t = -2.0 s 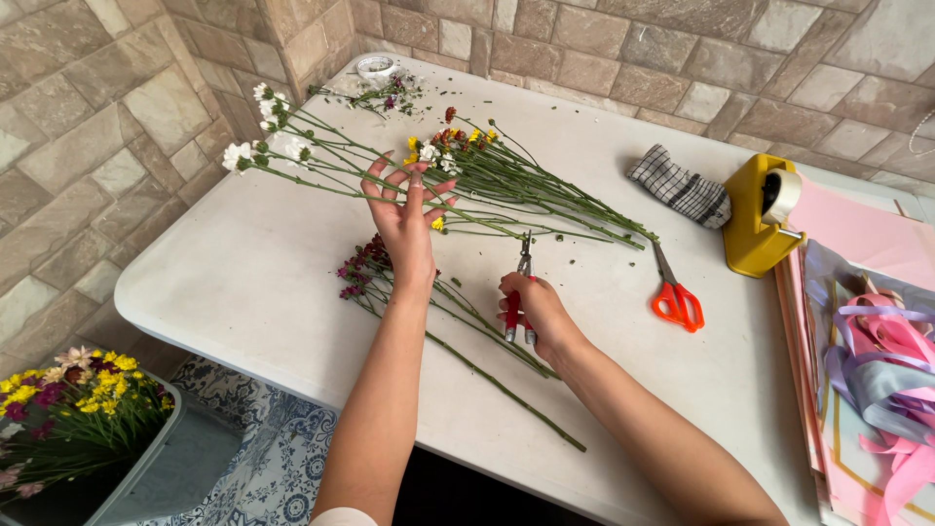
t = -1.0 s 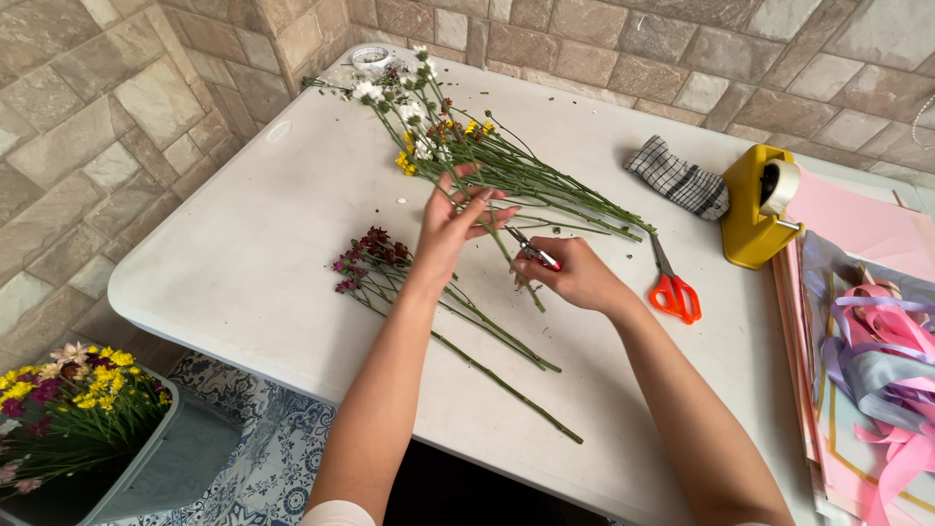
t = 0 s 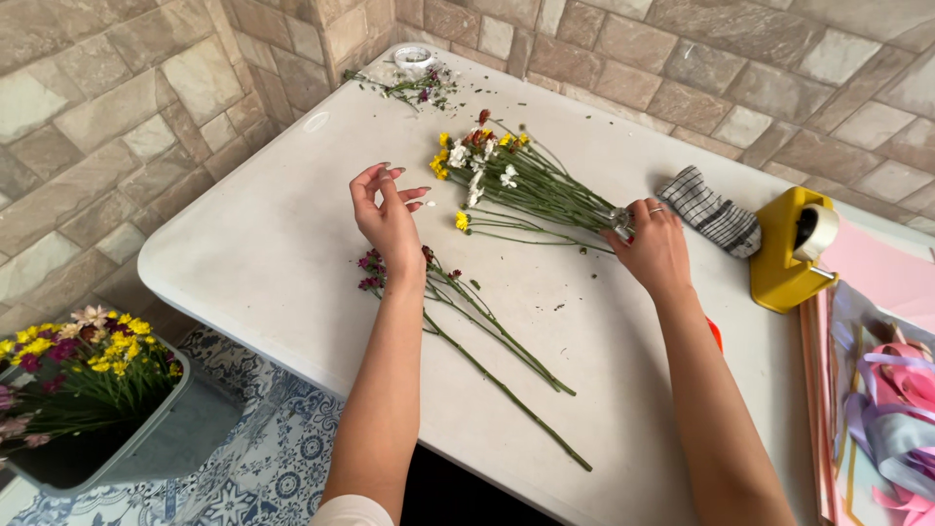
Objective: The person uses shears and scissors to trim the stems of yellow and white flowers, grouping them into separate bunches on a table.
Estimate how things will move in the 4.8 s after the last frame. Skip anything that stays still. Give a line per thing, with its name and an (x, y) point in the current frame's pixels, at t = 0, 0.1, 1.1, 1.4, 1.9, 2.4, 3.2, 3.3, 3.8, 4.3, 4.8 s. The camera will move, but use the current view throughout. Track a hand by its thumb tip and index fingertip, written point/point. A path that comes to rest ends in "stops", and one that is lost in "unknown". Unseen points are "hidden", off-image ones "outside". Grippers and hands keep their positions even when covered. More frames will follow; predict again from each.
red-handled pruning shears: (621, 222) (619, 222) (600, 272) (603, 277) (601, 273) (599, 271) (592, 284) (597, 282) (605, 281) (604, 289) (574, 305)
dark red flower stem: (476, 307) (476, 307) (517, 191) (532, 182) (520, 198) (523, 199) (525, 191) (535, 193) (548, 194) (479, 188) (443, 189)
left hand: (386, 178)/(386, 170) (380, 178)/(380, 170) (409, 180)/(395, 171) (549, 227)/(551, 207) (539, 215)/(542, 199) (542, 216)/(544, 194) (539, 216)/(535, 202) (544, 221)/(542, 207) (558, 228)/(551, 216) (501, 189)/(490, 174) (449, 186)/(432, 193)
right hand: (608, 239)/(629, 219) (604, 236)/(628, 219) (575, 276)/(579, 271) (576, 274)/(582, 274) (573, 269)/(585, 266) (573, 269)/(589, 270) (562, 280)/(579, 288) (568, 278)/(585, 285) (575, 276)/(592, 280) (574, 284)/(571, 290) (552, 305)/(547, 323)

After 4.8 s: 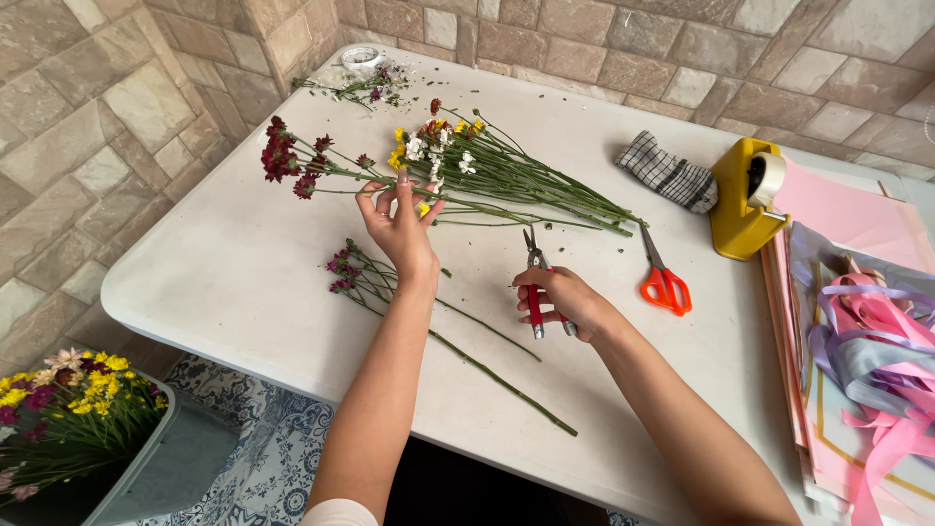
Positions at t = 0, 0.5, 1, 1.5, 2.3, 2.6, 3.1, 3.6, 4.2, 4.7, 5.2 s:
red-handled pruning shears: (538, 278) (547, 274) (542, 274) (550, 271) (570, 241) (586, 205) (561, 202) (471, 311) (535, 239) (540, 229) (536, 242)
dark red flower stem: (394, 181) (410, 185) (408, 182) (401, 182) (472, 176) (496, 168) (477, 203) (477, 203) hidden hidden hidden
green stem with buds: (449, 305) (449, 305) (449, 305) (449, 305) (449, 305) (449, 305) (449, 305) (446, 301) (456, 168) (443, 185) (391, 174)
left hand: (400, 177)/(385, 187) (418, 180)/(403, 186) (417, 180)/(402, 185) (412, 179)/(397, 186) (490, 192)/(476, 185) (381, 175)/(383, 168) (295, 190)/(311, 185) (277, 201)/(285, 194) (324, 178)/(326, 175) (490, 208)/(500, 200) (397, 172)/(402, 170)
right hand: (516, 281)/(515, 299) (525, 272)/(521, 287) (520, 275)/(521, 290) (530, 260)/(536, 292) (552, 248)/(551, 237) (584, 211)/(582, 193) (548, 226)/(562, 202) (480, 324)/(480, 317) (519, 238)/(517, 229) (511, 233)/(516, 228) (515, 235)/(513, 249)

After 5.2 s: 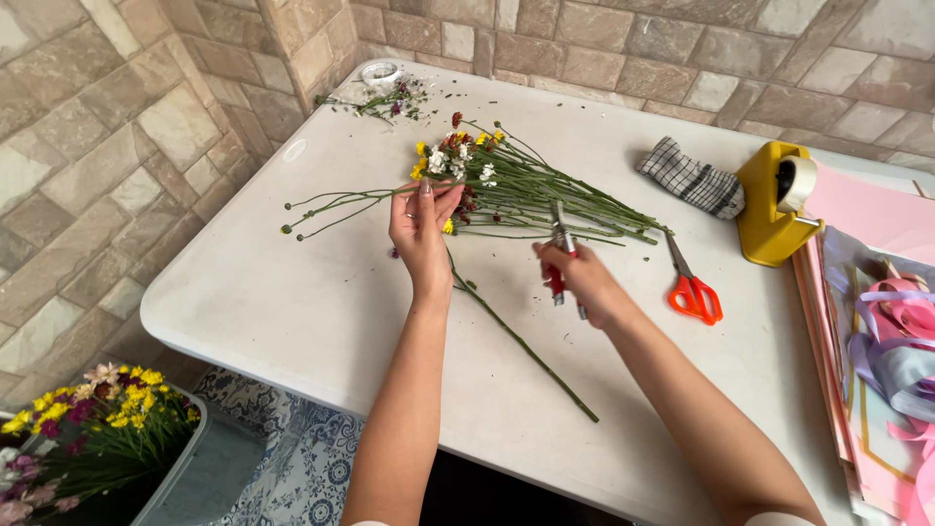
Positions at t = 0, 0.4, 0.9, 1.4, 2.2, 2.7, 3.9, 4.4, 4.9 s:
red-handled pruning shears: (562, 254) (566, 254) (602, 227) (592, 232) (600, 224) (564, 253) (515, 297) (542, 282) (539, 282)
green stem with buds: (416, 190) (445, 194) (475, 191) (523, 169) (530, 177) hidden hidden hidden hidden
purple flower stem: (489, 310) (489, 310) (489, 310) (489, 310) (460, 278) (427, 233) (411, 200) stops
left hand: (425, 189)/(429, 186) (469, 195)/(473, 193) (501, 205)/(503, 200) (522, 233)/(495, 226) (421, 238)/(382, 214) (400, 208)/(370, 186) (445, 199)/(438, 175) (409, 191)/(401, 175) (409, 191)/(401, 175)
right hand: (541, 247)/(539, 261) (537, 243)/(539, 260) (576, 212)/(588, 202) (579, 238)/(577, 222) (598, 242)/(604, 215) (545, 249)/(528, 259) (497, 292)/(490, 300) (522, 276)/(519, 278) (520, 280)/(515, 282)

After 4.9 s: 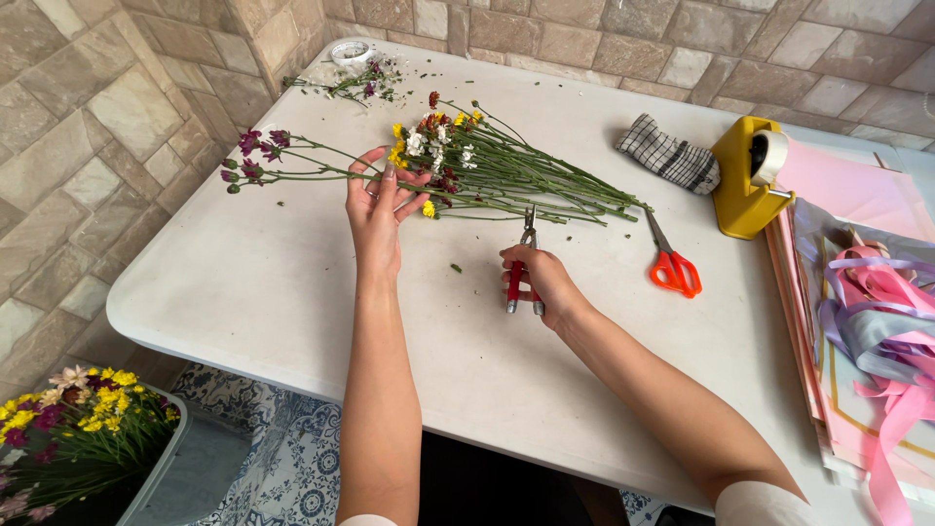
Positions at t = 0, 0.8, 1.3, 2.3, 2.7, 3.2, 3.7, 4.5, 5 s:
red-handled pruning shears: (526, 259) (543, 247) (542, 248) (556, 231) (585, 178) (597, 157) (652, 228) (644, 248) (654, 251)
purple flower stem: (392, 178) (381, 181) (395, 182) (460, 192) (505, 126) (502, 150) hidden hidden hidden
left hand: (390, 168)/(380, 153) (365, 168)/(356, 155) (389, 170)/(380, 155) (495, 195)/(492, 178) (489, 203)/(483, 194) (497, 220)/(492, 209) (579, 249)/(572, 228) (615, 293)/(609, 282) (623, 306)/(621, 305)
right hand: (507, 257)/(502, 259) (519, 246)/(525, 261) (517, 246)/(522, 259) (548, 237)/(546, 226) (567, 185)/(571, 177) (579, 175)/(596, 157) (657, 204)/(632, 223) (630, 215)/(625, 258) (647, 214)/(637, 259)

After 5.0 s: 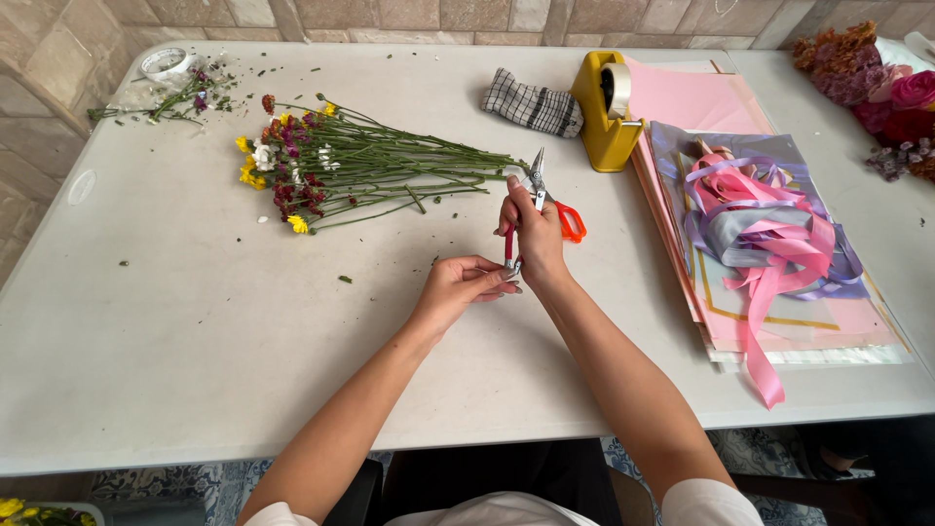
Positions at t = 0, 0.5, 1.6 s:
right hand: (511, 177)/(513, 223) (499, 181)/(505, 226) (496, 189)/(497, 231)

